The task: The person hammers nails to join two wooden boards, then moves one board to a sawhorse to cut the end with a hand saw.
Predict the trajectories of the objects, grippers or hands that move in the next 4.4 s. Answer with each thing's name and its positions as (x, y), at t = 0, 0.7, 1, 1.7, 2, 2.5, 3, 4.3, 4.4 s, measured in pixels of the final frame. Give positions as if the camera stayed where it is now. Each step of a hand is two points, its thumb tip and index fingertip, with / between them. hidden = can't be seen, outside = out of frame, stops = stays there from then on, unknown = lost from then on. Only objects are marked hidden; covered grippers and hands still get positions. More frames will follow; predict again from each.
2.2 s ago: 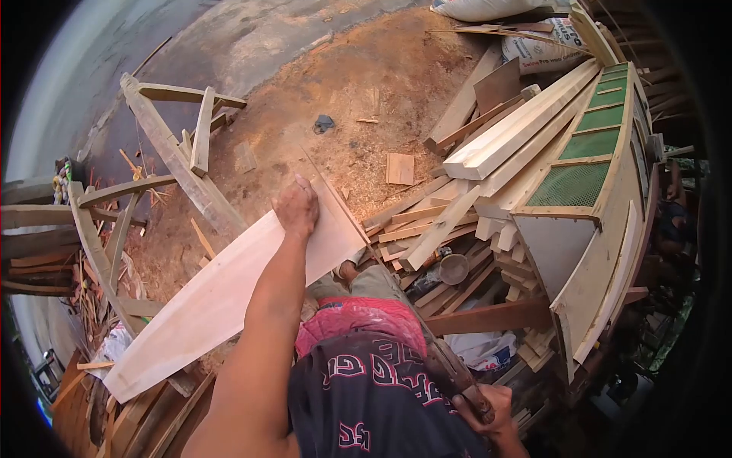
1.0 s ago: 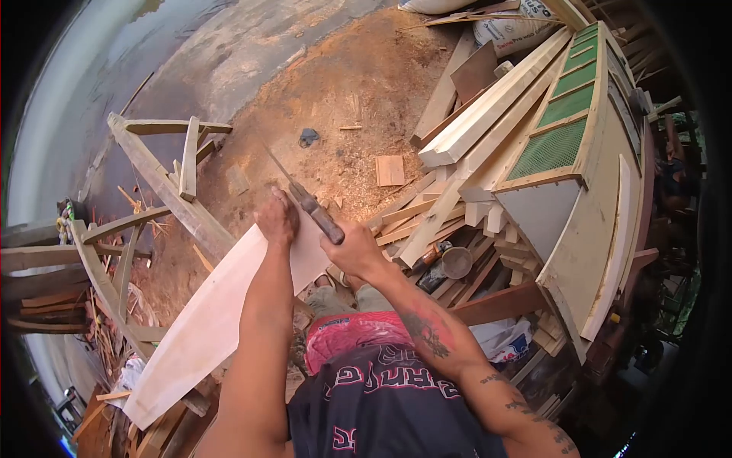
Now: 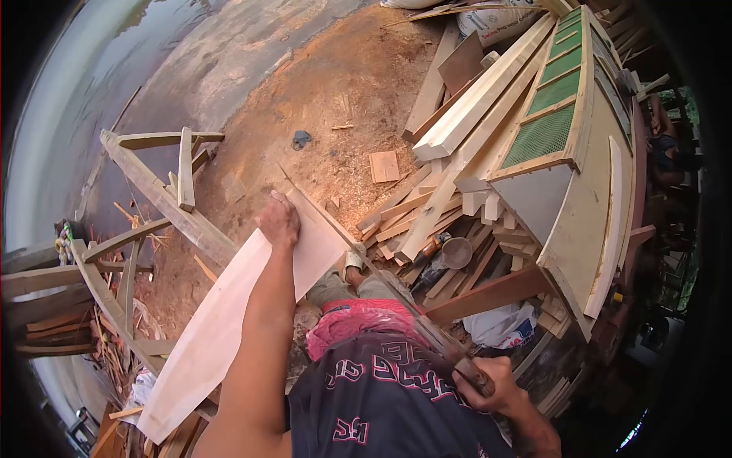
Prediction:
hand saw with wooden handle: (400, 295) (396, 296) (344, 243) (383, 278) (292, 184) (348, 243) (397, 289) (301, 191) (347, 233)
right hand: (453, 372)/(460, 372) (443, 364)/(449, 364) (387, 305)/(396, 304) (423, 347)/(439, 346) (316, 225)/(324, 226) (396, 311)/(406, 307) (452, 363)/(462, 363) (327, 230)/(333, 232) (384, 290)/(395, 291)

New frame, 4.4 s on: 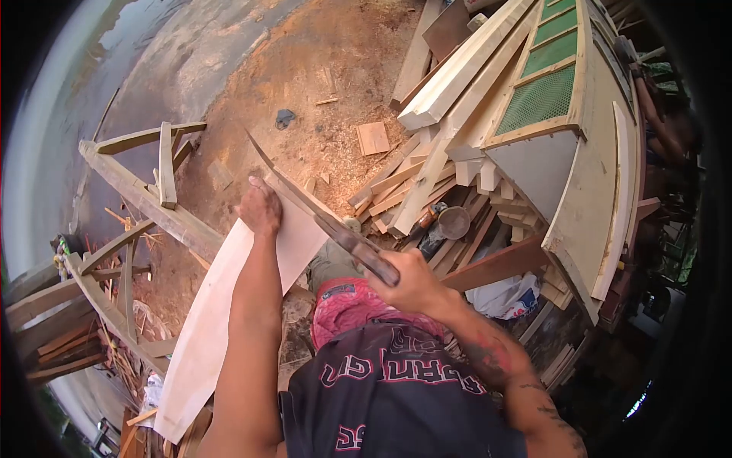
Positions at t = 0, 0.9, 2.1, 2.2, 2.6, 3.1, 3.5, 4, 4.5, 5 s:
hand saw with wooden handle: (326, 218) (397, 287) (273, 171) (286, 187) (406, 289) (375, 261) (288, 182) (418, 305) (355, 243) (290, 185)
right hand: (372, 277)/(383, 277) (461, 371)/(473, 370) (292, 203)/(300, 203) (316, 226)/(326, 227) (445, 354)/(457, 349) (418, 323)/(432, 320) (329, 233)/(337, 229) (479, 390)/(493, 383) (395, 293)/(405, 292) (319, 230)/(329, 232)

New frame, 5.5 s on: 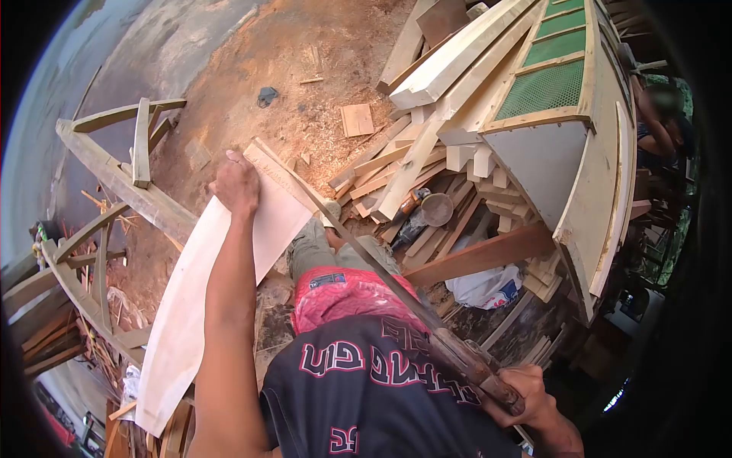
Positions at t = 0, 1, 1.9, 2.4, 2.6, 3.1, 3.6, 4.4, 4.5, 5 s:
hand saw with wooden handle: (409, 300) (291, 176) (292, 180) (377, 255) (301, 171) (419, 299) (319, 191) (302, 172) (310, 174) (426, 305)
pale tapered plywood board: (197, 281) (201, 277) (195, 290) (197, 277) (208, 266) (202, 263) (198, 273) (204, 253) (204, 259) (201, 268)
right hand: (468, 386)/(480, 378) (327, 230)/(332, 225) (331, 233)/(342, 235) (427, 325)/(436, 317) (328, 232)/(339, 233) (490, 383)/(502, 377) (357, 255)/(366, 253) (344, 240)/(353, 239) (339, 233)/(346, 233) (499, 395)/(508, 386)

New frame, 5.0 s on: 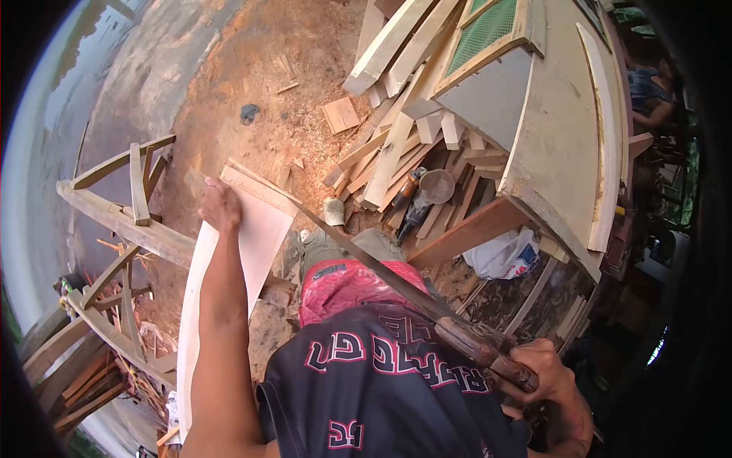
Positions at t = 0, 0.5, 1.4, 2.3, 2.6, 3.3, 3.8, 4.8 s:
hand saw with wooden handle: (406, 289) (337, 197) (409, 376) (576, 382) (611, 264) (585, 200) (588, 207) hidden
pale tapered plywood board: (200, 286) (202, 284) (234, 284) (232, 261) (240, 251) (257, 219) (238, 261) (209, 357)
left hand: (211, 177)/(220, 191) (212, 180)/(222, 194) (276, 192)/(274, 186) (265, 199)/(252, 179) (267, 201)/(253, 183) (265, 204)/(261, 187) (266, 202)/(249, 184) (223, 419)/(225, 412)
right hand: (495, 380)/(505, 368) (386, 249)/(390, 243) (409, 431)/(411, 426) (563, 397)/(573, 383) (592, 254)/(600, 255) (556, 194)/(565, 190) (549, 252)/(558, 252) (238, 277)/(239, 253)

